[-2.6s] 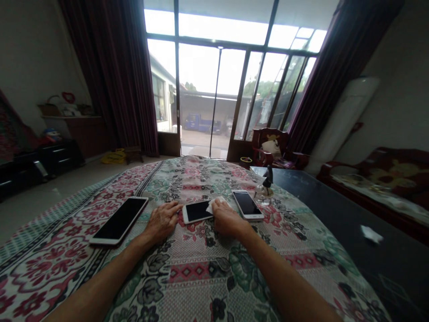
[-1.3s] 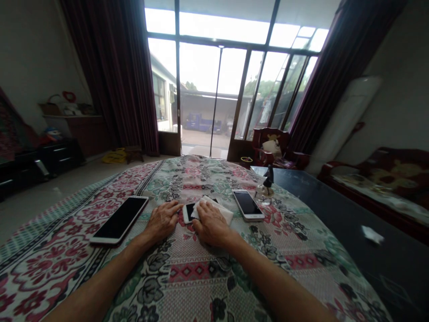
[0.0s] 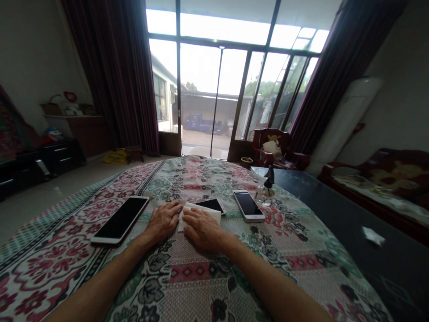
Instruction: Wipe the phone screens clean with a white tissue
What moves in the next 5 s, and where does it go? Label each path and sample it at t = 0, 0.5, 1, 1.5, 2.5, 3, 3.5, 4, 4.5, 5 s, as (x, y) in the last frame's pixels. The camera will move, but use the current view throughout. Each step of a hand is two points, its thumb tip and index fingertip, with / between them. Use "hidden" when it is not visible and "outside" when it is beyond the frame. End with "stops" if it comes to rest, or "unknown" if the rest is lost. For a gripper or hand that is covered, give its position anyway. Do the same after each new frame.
white tissue: (199, 215) (221, 205) (207, 209) (218, 209) (209, 207) (202, 208) (207, 207) (193, 211) (211, 201) (194, 214)
right hand: (186, 228)/(180, 220) (203, 211)/(206, 203) (190, 219)/(189, 209) (198, 220)/(205, 204) (195, 220)/(195, 209) (192, 218)/(189, 212) (195, 219)/(193, 209) (188, 220)/(181, 213) (204, 207)/(203, 202) (182, 229)/(183, 215)

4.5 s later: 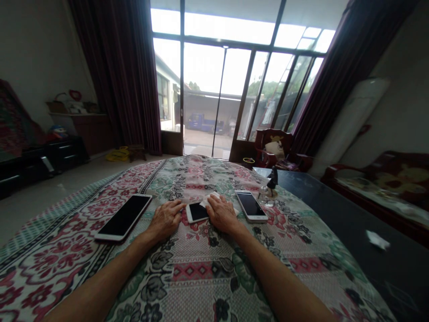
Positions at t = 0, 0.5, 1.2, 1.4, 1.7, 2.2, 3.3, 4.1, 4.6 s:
white tissue: (213, 200) (196, 213) (209, 207) (198, 213) (210, 206) (202, 209) (199, 210) (201, 209) (213, 200)
right hand: (207, 206)/(205, 201) (185, 228)/(185, 213) (196, 220)/(198, 206) (188, 227)/(188, 212) (201, 212)/(200, 204) (193, 223)/(192, 209) (192, 222)/(189, 212) (193, 220)/(190, 211) (206, 205)/(205, 204)

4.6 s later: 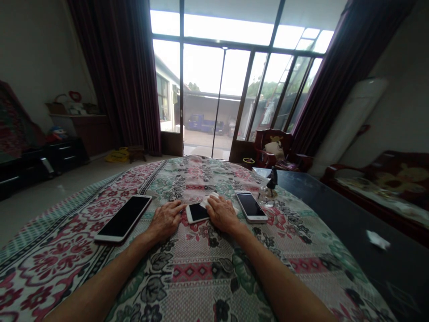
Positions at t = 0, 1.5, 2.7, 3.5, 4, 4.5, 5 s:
white tissue: (213, 200) (221, 208) (202, 212) (208, 210) (199, 209) (197, 211) (207, 205)
right hand: (206, 206)/(205, 205) (207, 209)/(206, 213) (189, 226)/(189, 214) (192, 224)/(193, 211) (192, 216)/(190, 211) (187, 223)/(187, 216) (195, 211)/(195, 207)

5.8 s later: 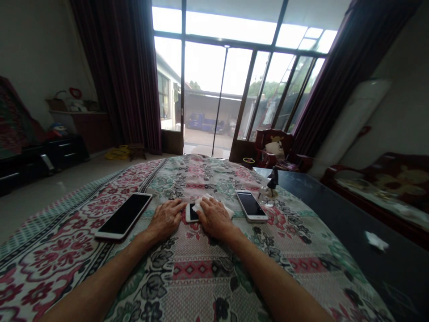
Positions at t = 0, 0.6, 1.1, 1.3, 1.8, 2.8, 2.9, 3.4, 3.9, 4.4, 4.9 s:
white tissue: (210, 205) (221, 205) (218, 205) (211, 205) (221, 205) (213, 207) (203, 210) (217, 205) (198, 214) (219, 203) (198, 211)
right hand: (197, 211)/(198, 205) (207, 206)/(209, 205) (203, 211)/(203, 205) (200, 213)/(198, 208) (206, 208)/(207, 208) (197, 217)/(198, 206) (188, 225)/(190, 210) (204, 210)/(204, 204) (183, 231)/(186, 212) (205, 210)/(208, 201) (185, 226)/(186, 211)

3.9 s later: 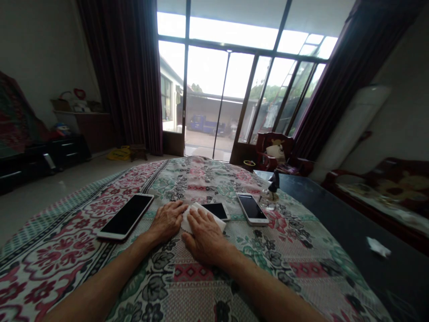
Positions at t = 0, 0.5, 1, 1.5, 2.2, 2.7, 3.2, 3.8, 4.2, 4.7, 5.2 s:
white tissue: (200, 216) (221, 205) (200, 212) (222, 208) (216, 206) (211, 207) (211, 210) (210, 215) (210, 204) (212, 215) (215, 202)
left hand: (180, 214)/(187, 206) (181, 214)/(188, 206) (180, 214)/(188, 206) (181, 214)/(188, 206) (184, 213)/(188, 206) (189, 218)/(186, 206) stops
right hand: (184, 233)/(188, 214) (207, 212)/(209, 203) (186, 227)/(187, 213) (204, 217)/(211, 204) (209, 222)/(211, 204) (210, 223)/(205, 211) unknown

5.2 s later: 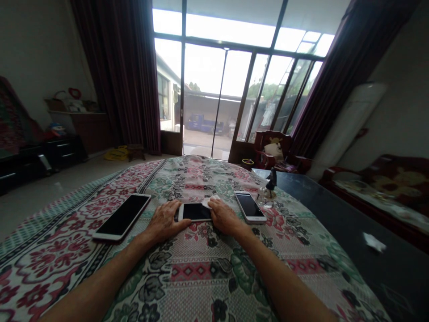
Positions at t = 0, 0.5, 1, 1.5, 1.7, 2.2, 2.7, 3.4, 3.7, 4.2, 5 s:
white tissue: (213, 201) (210, 210) (210, 203) (208, 203) (207, 202) (206, 203) (198, 204) (193, 210) (212, 199) (192, 209) (211, 201)
left hand: (189, 219)/(184, 205) (188, 220)/(184, 205) (189, 219)/(184, 205) (188, 220)/(184, 206) (188, 220)/(184, 206) (190, 221)/(184, 208) (190, 221)/(184, 206) (187, 221)/(184, 207) (182, 223)/(182, 205) stops
right hand: (212, 209)/(207, 208) (215, 217)/(213, 223) (214, 211)/(209, 214) (212, 212)/(204, 212) (211, 211)/(204, 208) (208, 211)/(203, 206) (200, 213)/(194, 212) (190, 223)/(185, 221) (207, 208)/(204, 205) (183, 222)/(181, 211) (206, 211)/(201, 207)

